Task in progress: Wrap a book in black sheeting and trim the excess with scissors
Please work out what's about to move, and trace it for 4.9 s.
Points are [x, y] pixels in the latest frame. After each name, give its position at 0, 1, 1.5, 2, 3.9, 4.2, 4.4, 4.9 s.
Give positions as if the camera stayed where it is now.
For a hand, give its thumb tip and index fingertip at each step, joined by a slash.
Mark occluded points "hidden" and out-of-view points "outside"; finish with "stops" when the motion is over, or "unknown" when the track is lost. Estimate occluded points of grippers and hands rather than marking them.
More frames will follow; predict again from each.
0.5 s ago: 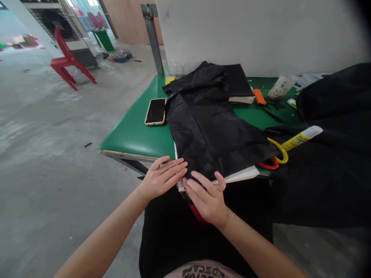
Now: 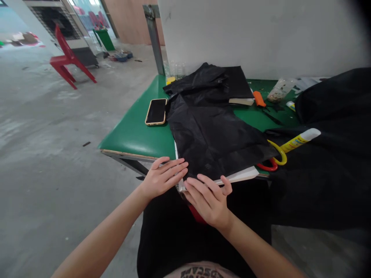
small black sheet: [213, 139] [212, 146] [216, 149] [218, 168] hidden [213, 153] [210, 135] [204, 135]
left hand: [180, 176]/[188, 172] [172, 188]/[182, 181] [183, 198]/[195, 193] [159, 213]/[176, 207] unknown
right hand: [188, 191]/[184, 186] [229, 197]/[229, 194] [284, 193]/[283, 191] [281, 211]/[309, 171] unknown

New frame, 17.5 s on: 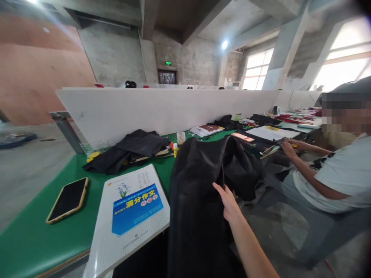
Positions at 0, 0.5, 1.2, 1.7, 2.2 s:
large black sheet: [206, 197] [201, 228] [190, 231] [174, 230] [161, 229]
right hand: [215, 181]/[215, 179] [168, 244]/[164, 235] [205, 152]/[198, 138] [142, 166]/[112, 125] [177, 175]/[179, 177]

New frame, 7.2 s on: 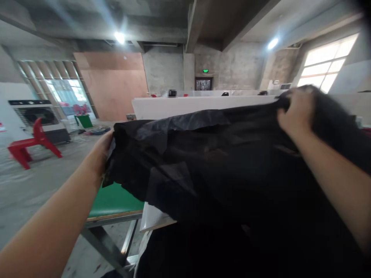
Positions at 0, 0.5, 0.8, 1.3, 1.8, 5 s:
large black sheet: [232, 174] [191, 195] [179, 199] [184, 206] [203, 192] [196, 205]
right hand: [283, 104]/[290, 99] [207, 145]/[210, 135] [199, 169]/[199, 163] [203, 159]/[202, 158] [194, 141]/[188, 141] [216, 156]/[219, 156]

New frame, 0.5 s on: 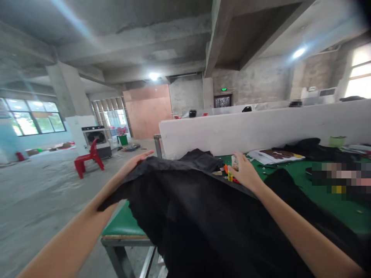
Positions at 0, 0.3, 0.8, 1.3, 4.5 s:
large black sheet: [214, 228] [201, 230] [207, 241] [230, 231] [222, 243]
left hand: [150, 160]/[155, 154] [149, 201]/[154, 200] [181, 212]/[183, 204] [200, 179]/[203, 160] [169, 170]/[166, 169]
right hand: [231, 166]/[233, 155] [224, 194]/[223, 187] [227, 182]/[226, 181] [217, 166]/[210, 165] [243, 180]/[246, 180]

